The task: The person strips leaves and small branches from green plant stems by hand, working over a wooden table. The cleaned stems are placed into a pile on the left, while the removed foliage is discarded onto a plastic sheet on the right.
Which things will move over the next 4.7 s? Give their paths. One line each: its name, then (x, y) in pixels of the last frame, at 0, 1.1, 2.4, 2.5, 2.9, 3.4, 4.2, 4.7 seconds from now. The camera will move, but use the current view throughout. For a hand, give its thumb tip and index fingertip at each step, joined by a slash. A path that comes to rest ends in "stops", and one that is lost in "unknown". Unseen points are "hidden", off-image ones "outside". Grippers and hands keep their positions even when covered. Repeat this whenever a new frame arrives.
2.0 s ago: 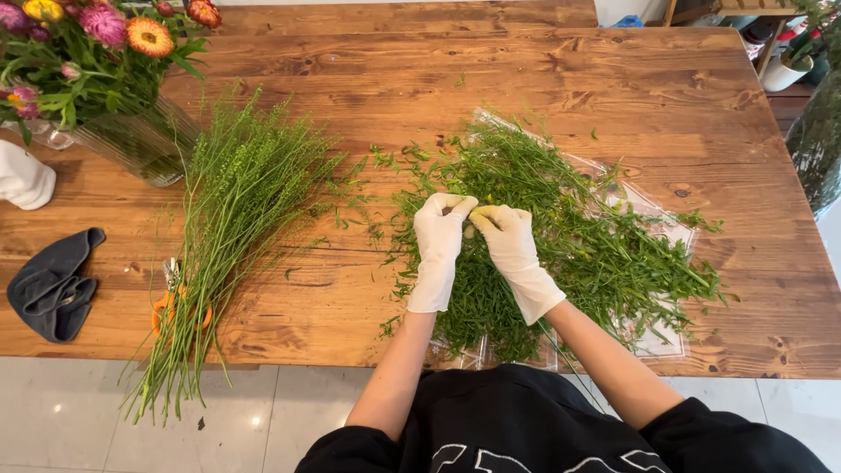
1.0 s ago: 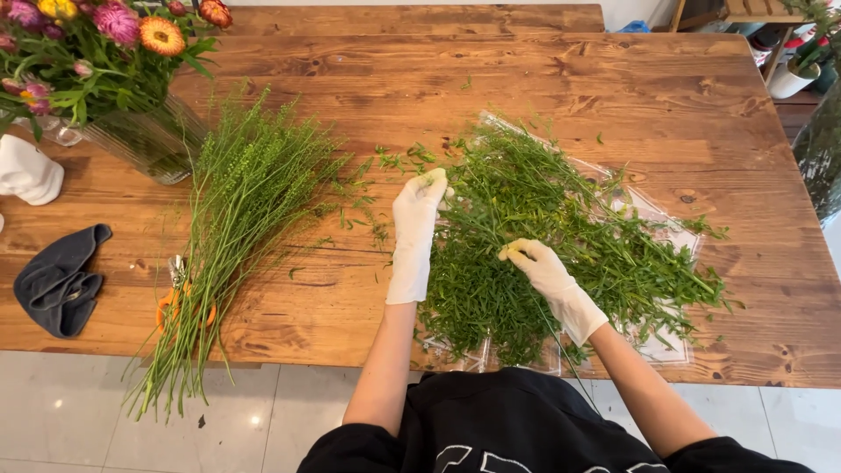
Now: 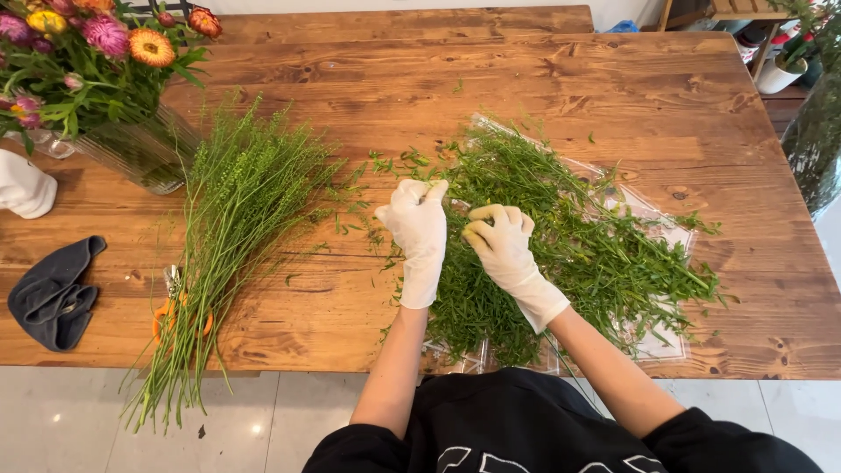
thin green branching stem: (476, 229) (492, 245) (480, 232) (480, 224) (501, 233) (528, 215) (511, 238) (535, 236)
left hand: (442, 184)/(434, 194) (449, 170)/(459, 176) (431, 150)/(446, 163) (433, 138)/(449, 152) (415, 103)/(363, 90) (489, 180)/(493, 184) (508, 221)/(505, 246) (433, 208)/(432, 203)
right hand: (464, 231)/(472, 234) (501, 202)/(510, 185) (491, 277)/(498, 238) (500, 289)/(526, 240) (526, 264)/(518, 252) (541, 238)/(531, 226) (533, 256)/(518, 257) (546, 267)/(527, 269)

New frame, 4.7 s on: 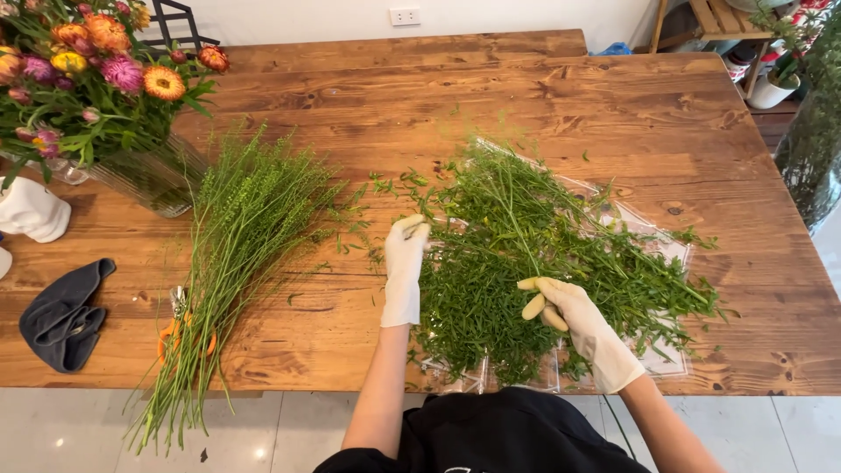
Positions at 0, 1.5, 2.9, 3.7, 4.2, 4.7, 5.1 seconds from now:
thin green branching stem: (528, 255) (488, 236) (207, 267) hidden hidden hidden hidden
left hand: (429, 228)/(428, 223) (497, 234)/(496, 234) (204, 263)/(207, 271) (436, 253)/(427, 255) (317, 278)/(300, 277) (389, 213)/(380, 197) (344, 207)/(316, 204)
right hand: (540, 285)/(522, 287) (497, 241)/(490, 252) (607, 296)/(598, 288) (596, 291)/(586, 287) (630, 299)/(621, 293) (634, 309)/(622, 312) (636, 316)/(625, 316)

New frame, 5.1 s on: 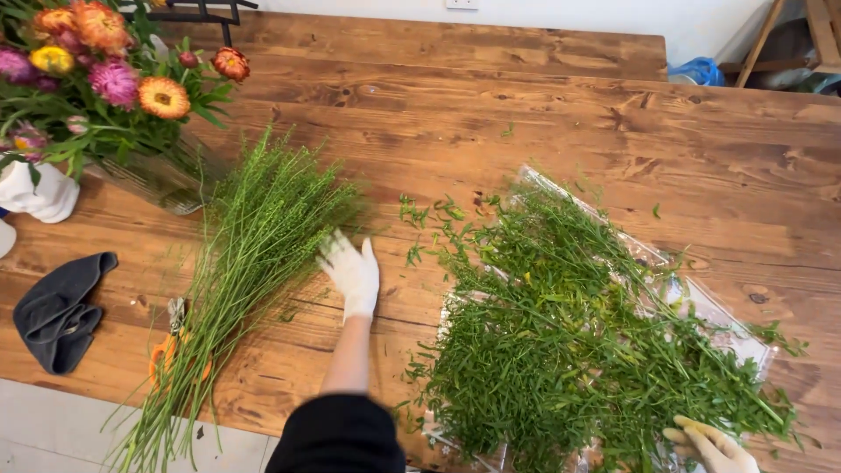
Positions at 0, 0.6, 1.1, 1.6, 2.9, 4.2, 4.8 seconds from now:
thin green branching stem: hidden (655, 296) (650, 289) (626, 331) (574, 327) (571, 359) (549, 333)
loose green leaf scraps: (415, 215) (467, 240) hidden hidden hidden hidden hidden
left hand: (369, 239)/(339, 230) (451, 255)/(448, 237) (468, 298)/(473, 287) (494, 338)/(503, 331) (545, 288)/(531, 292) (532, 309)/(522, 309) (513, 313)/(502, 310)
right hand: (692, 430)/(677, 421) (684, 368)/(684, 352) (646, 314)/(655, 310) (631, 342)/(631, 338) (530, 303)/(536, 294) (678, 325)/(648, 330) (683, 357)/(685, 363)

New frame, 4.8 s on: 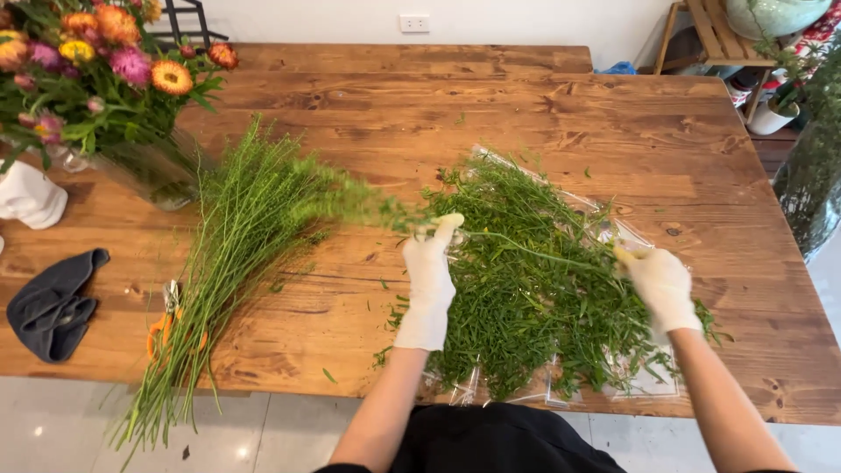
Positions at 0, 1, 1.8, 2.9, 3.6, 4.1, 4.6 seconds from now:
thin green branching stem: (499, 239) (520, 284) (483, 267) (475, 271) (476, 257) (470, 262) (473, 276)
left hand: (466, 215)/(459, 220) (429, 210)/(424, 215) (473, 235)/(465, 238) (463, 224)/(453, 230) (467, 212)/(451, 210) (444, 202)/(426, 196) (450, 239)/(454, 223)
right hand: (607, 252)/(611, 261) (551, 306)/(547, 297) (461, 256)/(464, 249) (470, 299)/(467, 295) (458, 238)/(457, 239) (477, 266)/(474, 267) (467, 280)/(471, 273)

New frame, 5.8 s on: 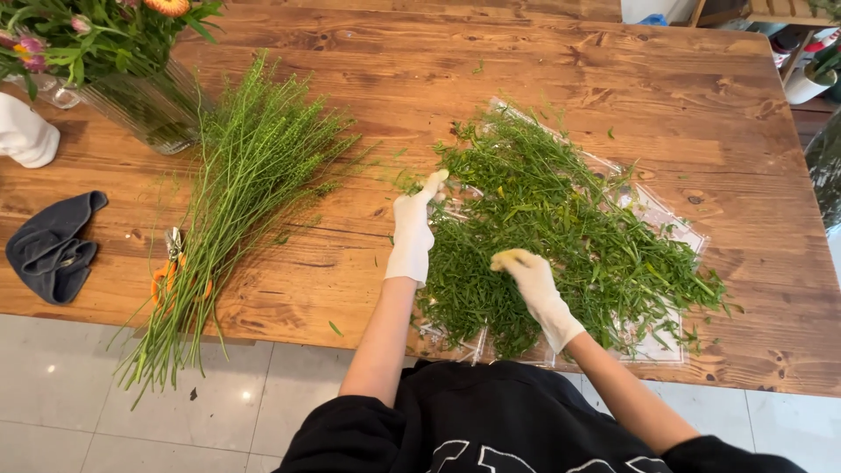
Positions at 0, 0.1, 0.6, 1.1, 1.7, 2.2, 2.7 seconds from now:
thin green branching stem: (484, 247) (488, 246) (499, 263) (491, 244) (504, 212) (500, 202) (497, 221)
left hand: (444, 178)/(436, 190) (454, 177)/(452, 182) (428, 194)/(455, 196) (385, 158)/(408, 152) (468, 179)/(465, 157) (485, 162)/(481, 158) (481, 171)/(474, 170)
right hand: (500, 252)/(496, 254) (521, 238)/(511, 242) (522, 247)/(515, 250) (598, 221)/(606, 200) (508, 224)/(501, 217) (497, 189)/(492, 175) (493, 214)/(483, 218)

